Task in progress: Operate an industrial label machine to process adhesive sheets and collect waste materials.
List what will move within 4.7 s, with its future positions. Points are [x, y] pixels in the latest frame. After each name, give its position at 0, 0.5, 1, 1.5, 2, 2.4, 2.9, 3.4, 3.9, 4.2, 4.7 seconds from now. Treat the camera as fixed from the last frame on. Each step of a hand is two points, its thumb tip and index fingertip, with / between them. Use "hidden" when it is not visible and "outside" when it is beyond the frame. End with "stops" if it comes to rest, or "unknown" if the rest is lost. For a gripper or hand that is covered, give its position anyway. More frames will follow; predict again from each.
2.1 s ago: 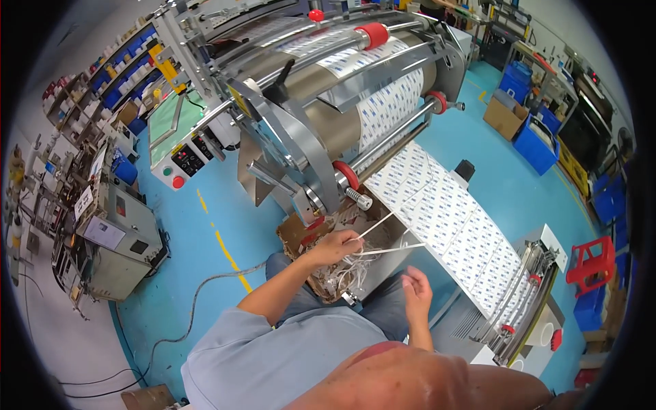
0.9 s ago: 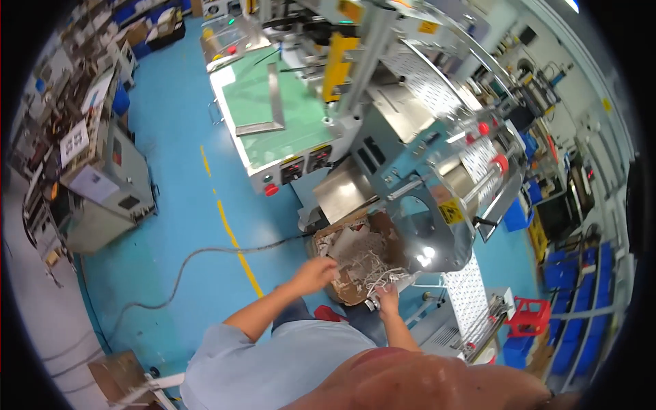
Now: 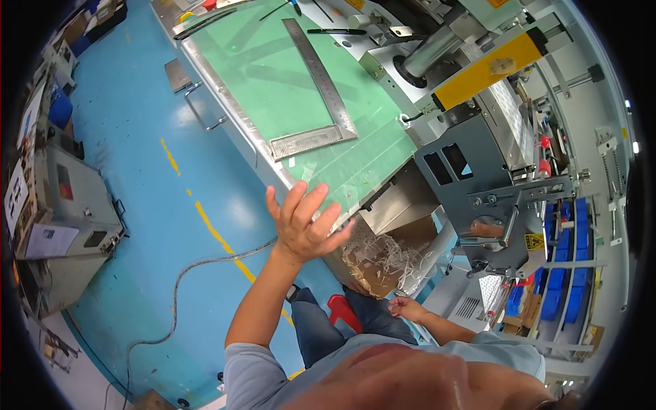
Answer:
white adhesive waste trim strips: [402, 294] [389, 294] [387, 297] hidden hidden hidden [445, 256] [451, 253] stops
left hand: [346, 221]/[336, 210] [348, 226]/[335, 220] [343, 226]/[333, 219] [340, 225]/[327, 217] [333, 224]/[329, 202] [322, 219]/[323, 195] [273, 187]/[259, 159] [284, 197]/[270, 169] stops
right hand: [390, 309]/[390, 304] [375, 309]/[375, 305] [373, 308]/[373, 305] [387, 311]/[386, 305] [421, 309]/[419, 307] [421, 287]/[417, 282] [441, 278]/[443, 266] [452, 258]/[451, 250] [457, 255]/[451, 252] stops

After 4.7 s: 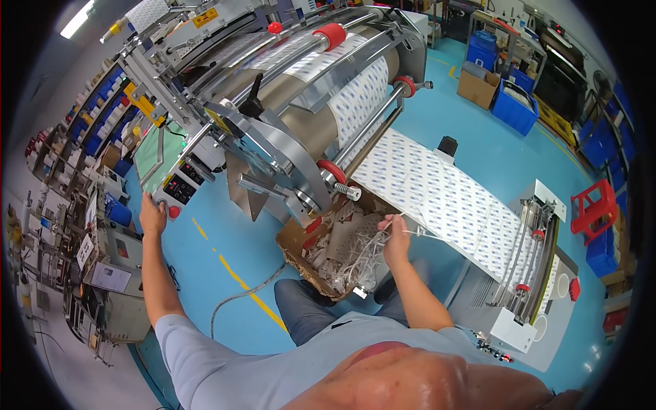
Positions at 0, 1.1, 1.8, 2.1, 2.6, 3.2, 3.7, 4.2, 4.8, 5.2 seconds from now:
white adhesive waste trim strips: [396, 221] [379, 247] [368, 252] [369, 252] [369, 251] [368, 252] [355, 266] [345, 258] [355, 227] [356, 229]
left hand: [160, 203]/[147, 192] [155, 201]/[143, 190] [156, 201]/[142, 192] [157, 200]/[143, 191] [160, 205]/[146, 193] [155, 201]/[143, 191] [153, 200]/[141, 189] [299, 257]/[297, 245] [339, 231]/[341, 233] [383, 249]/[383, 241]
right hand: [397, 217]/[387, 218] [359, 252]/[350, 257] [345, 257]/[338, 262] [347, 257]/[339, 261] [349, 256]/[342, 260] [342, 260]/[336, 265] [332, 280]/[327, 284] [318, 278]/[315, 276] [392, 264]/[390, 255] [416, 268]/[417, 264]

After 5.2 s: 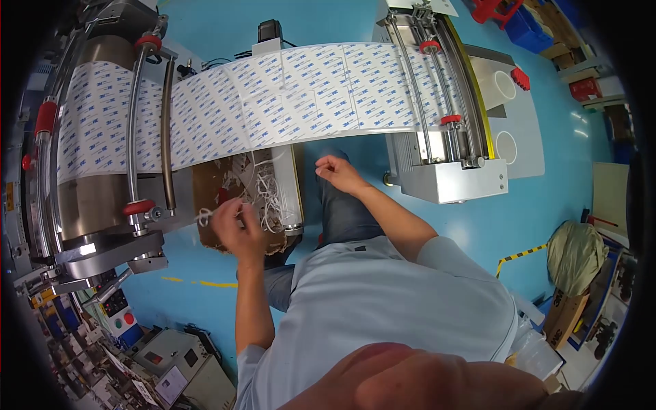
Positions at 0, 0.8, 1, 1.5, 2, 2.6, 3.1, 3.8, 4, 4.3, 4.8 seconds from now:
white adhesive waste trim strips: [208, 215] [268, 158] [268, 158] [268, 158] [268, 158] [268, 158] [268, 158] [284, 163] [278, 174] [281, 173] [286, 153]
left hand: [247, 206]/[240, 201] [341, 143]/[345, 132] [342, 140]/[345, 133] [345, 137]/[345, 132] [344, 136]/[345, 131] [344, 137]/[347, 130] [342, 136]/[344, 131] [283, 190]/[281, 185] [274, 202]/[272, 199] [275, 205]/[273, 198] [274, 151]/[268, 142]
right hand: [318, 172]/[318, 165] [331, 183]/[330, 179] [332, 183]/[330, 179] [331, 184]/[331, 182] [329, 185]/[328, 179] [329, 184]/[328, 180] [331, 183]/[329, 179] [329, 184]/[328, 179] [321, 183]/[319, 178] [298, 162]/[287, 151] [283, 162]/[276, 167]

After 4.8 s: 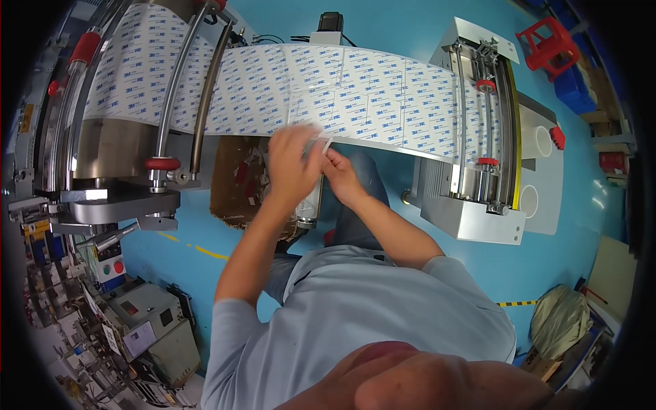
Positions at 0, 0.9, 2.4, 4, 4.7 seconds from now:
white adhesive waste trim strips: [325, 149] [285, 144] [292, 161] [293, 154] [289, 161]
left hand: [316, 145]/[312, 134] [260, 138]/[249, 145] [279, 186]/[280, 176] [271, 54]/[270, 62] [271, 166]/[262, 157]
right hand: [319, 156]/[310, 159] [313, 162]/[312, 140] [282, 180]/[282, 158] [284, 159]/[279, 162] [284, 176]/[279, 179]

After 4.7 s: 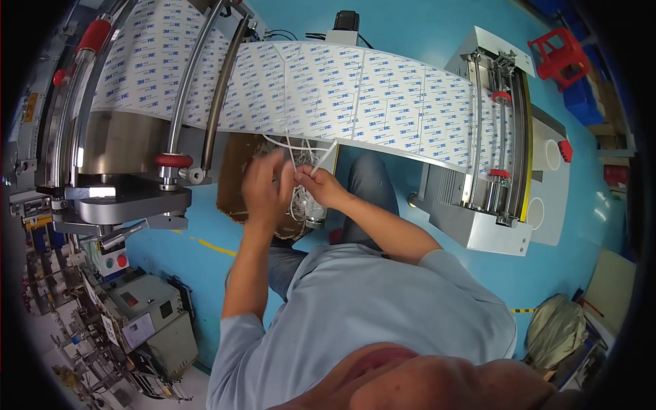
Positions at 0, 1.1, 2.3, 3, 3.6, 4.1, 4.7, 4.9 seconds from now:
white adhesive waste trim strips: [303, 162] [302, 153] [295, 156] [298, 162] [296, 181] [292, 189] [289, 190] [284, 179]
left hand: [285, 166]/[277, 157] [110, 265]/[99, 261] [108, 256]/[96, 259] [113, 259]/[98, 262] [112, 260]/[97, 261] [237, 221]/[226, 204] [272, 184]/[281, 181] [268, 178]/[272, 170]
right hand: [297, 176]/[291, 179] [289, 168]/[285, 171] [284, 172]/[279, 178] [278, 183]/[272, 186] [278, 205]/[275, 207] [274, 212]/[272, 215] [277, 232]/[274, 216] [292, 218]/[290, 185]

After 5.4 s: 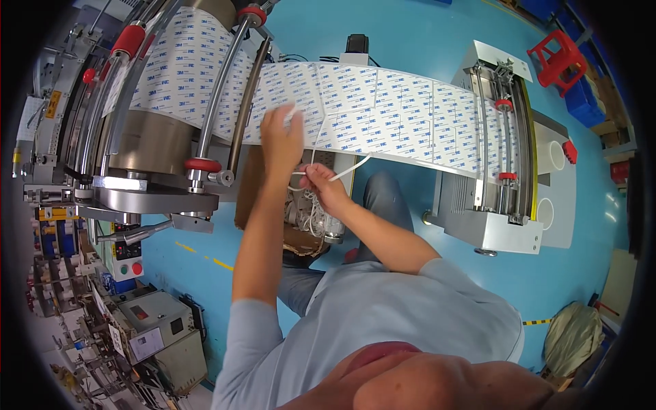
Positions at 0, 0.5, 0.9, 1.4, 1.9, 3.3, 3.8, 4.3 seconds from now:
white adhesive waste trim strips: [316, 172] [317, 170] [310, 177] [331, 192] [295, 206] [319, 162] stops
left hand: [295, 119]/[290, 110] [307, 82]/[315, 70] [305, 84]/[308, 73] [330, 180]/[322, 175] [258, 183]/[267, 184] [281, 220]/[279, 221] [383, 215]/[383, 199] [355, 190]/[354, 187]
right hand: [309, 168]/[301, 170] [307, 174]/[297, 182] [299, 182]/[292, 190] [307, 214]/[302, 207] [327, 209]/[326, 190] [434, 253]/[433, 250] [497, 257]/[493, 256] [516, 248]/[513, 247]

